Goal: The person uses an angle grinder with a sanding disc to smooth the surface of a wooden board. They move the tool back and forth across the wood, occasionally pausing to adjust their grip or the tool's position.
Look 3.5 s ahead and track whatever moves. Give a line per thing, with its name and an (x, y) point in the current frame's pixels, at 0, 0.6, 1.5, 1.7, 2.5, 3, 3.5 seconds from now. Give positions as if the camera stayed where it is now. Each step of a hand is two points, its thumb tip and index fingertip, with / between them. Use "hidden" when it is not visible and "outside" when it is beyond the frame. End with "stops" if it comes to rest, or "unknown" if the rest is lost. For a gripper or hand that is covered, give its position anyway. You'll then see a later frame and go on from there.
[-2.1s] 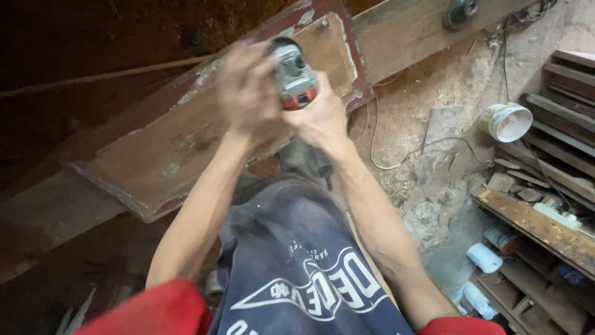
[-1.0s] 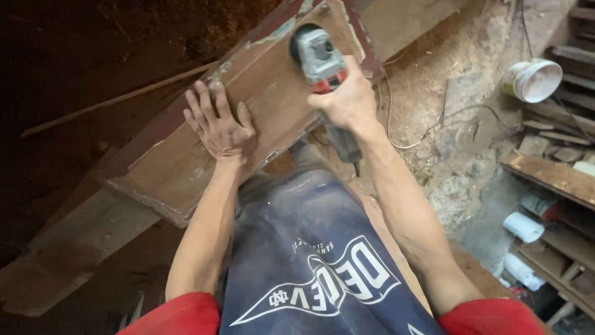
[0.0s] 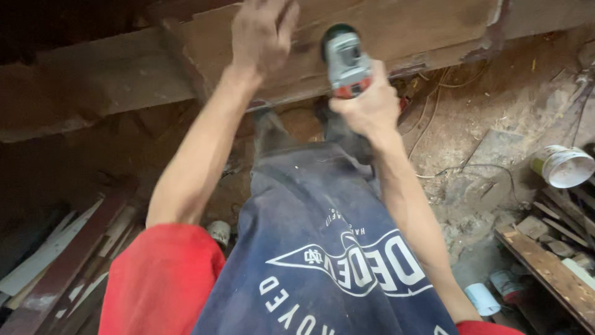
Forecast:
grey and red angle grinder with sanding disc: (351, 86) (284, 106) (215, 116) (215, 115) (231, 85) (339, 81) (360, 75)
left hand: (297, 10)/outside (290, 112)/(297, 99) (211, 105)/(209, 96) (214, 109)/(212, 98) (232, 73)/(234, 61) (365, 68)/(363, 63) (388, 61)/(393, 50)
right hand: (334, 101)/(364, 63) (289, 121)/(297, 120) (219, 121)/(227, 93) (220, 122)/(223, 93) (231, 92)/(242, 68) (337, 74)/(355, 65) (359, 66)/(371, 61)

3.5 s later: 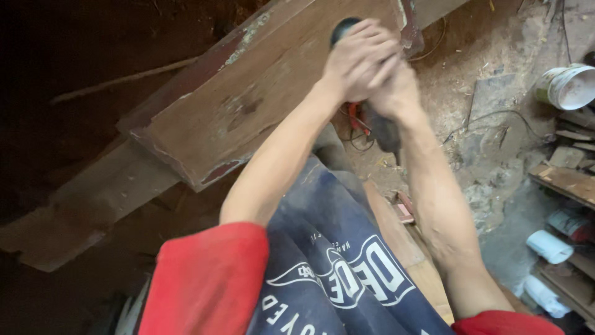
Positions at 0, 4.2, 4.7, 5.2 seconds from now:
grey and red angle grinder with sanding disc: (369, 82) (284, 160) (268, 167) (286, 157)
right hand: (364, 75)/(371, 65) (274, 177)/(282, 135) (264, 184)/(269, 142) (281, 175)/(289, 132)

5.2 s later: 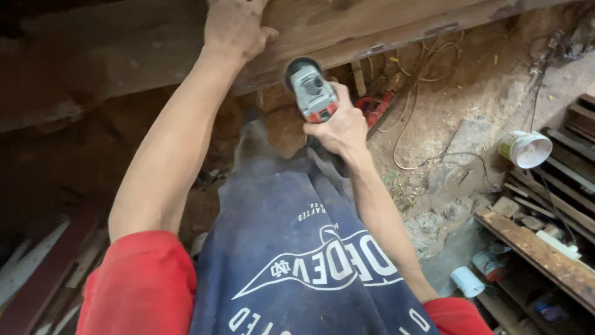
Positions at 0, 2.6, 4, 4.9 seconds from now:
grey and red angle grinder with sanding disc: (320, 110) (441, 85) (478, 79) (465, 71)
right hand: (309, 126)/(331, 84) (418, 94)/(448, 68) (459, 90)/(492, 59) (439, 82)/(466, 56)

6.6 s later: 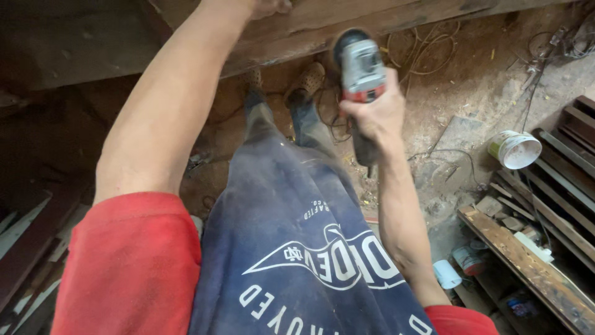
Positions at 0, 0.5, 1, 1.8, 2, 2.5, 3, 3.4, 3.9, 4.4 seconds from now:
grey and red angle grinder with sanding disc: (363, 92) (253, 91) (368, 90) (470, 119) (464, 105) (411, 97) (352, 128) (309, 152) (360, 105) (332, 132)
wooden panel with dark red painted edges: (321, 14) (321, 14) (321, 14) outside (163, 13) outside (226, 49) (271, 80) stops
right hand: (344, 105)/(372, 72) (237, 108)/(258, 65) (347, 101)/(375, 72) (471, 108)/(475, 83) (469, 90)/(463, 74) (400, 95)/(402, 76) (335, 144)/(346, 118) (301, 169)/(309, 129) (345, 120)/(362, 94) (323, 149)/(333, 111)

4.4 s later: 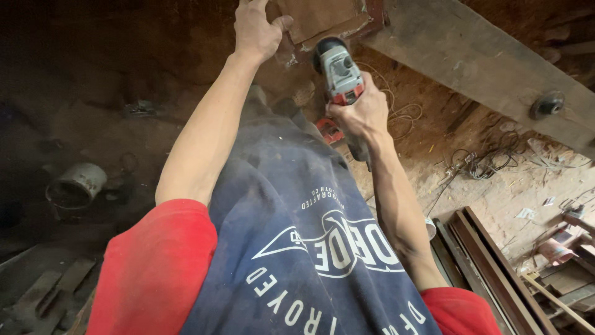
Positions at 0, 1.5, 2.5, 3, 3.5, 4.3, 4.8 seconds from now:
grey and red angle grinder with sanding disc: (346, 95) (469, 136) (475, 109) (477, 115) (473, 147) (483, 147) (482, 90)
wooden panel with dark red painted edges: (321, 14) outside outside stops
left hand: (289, 19)/outside (262, 33)/outside (462, 134)/(464, 97) (456, 142)/(461, 107) (488, 121)/(485, 82) (501, 113)/(511, 56) (471, 113)/(474, 69)
right hand: (333, 107)/(352, 77) (488, 147)/(463, 123) (476, 106)/(463, 90) (481, 119)/(466, 97) (491, 156)/(483, 118) (495, 163)/(476, 112) (466, 112)/(499, 85)

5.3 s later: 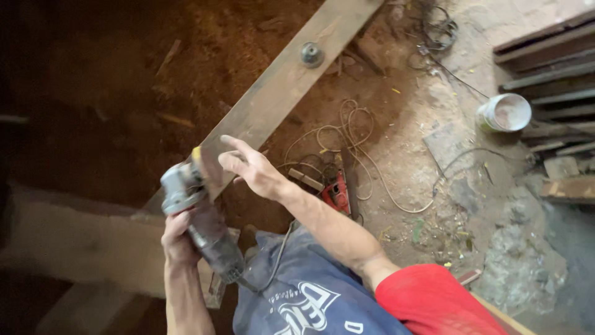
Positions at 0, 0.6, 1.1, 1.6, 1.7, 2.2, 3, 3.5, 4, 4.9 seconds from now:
grey and red angle grinder with sanding disc: (201, 221) (210, 206) (216, 208) (219, 205) (224, 209) (228, 201) (238, 189) (237, 186) (238, 182) (251, 186)
left hand: (188, 214)/(200, 200) (226, 199)/(180, 180) (233, 200)/(197, 178) (234, 199)/(202, 174) (236, 198)/(205, 173) (233, 193)/(205, 171) (242, 183)/(224, 157) (244, 178)/(219, 156) (246, 173)/(219, 152) (258, 174)/(235, 153)
right hand: (227, 161)/(225, 143) (215, 179)/(203, 142) (230, 184)/(214, 148) (229, 183)/(218, 151) (233, 178)/(213, 163) (255, 194)/(242, 159) (248, 174)/(242, 143) (246, 163)/(246, 146) (252, 154)/(260, 152) (256, 133)/(254, 135)

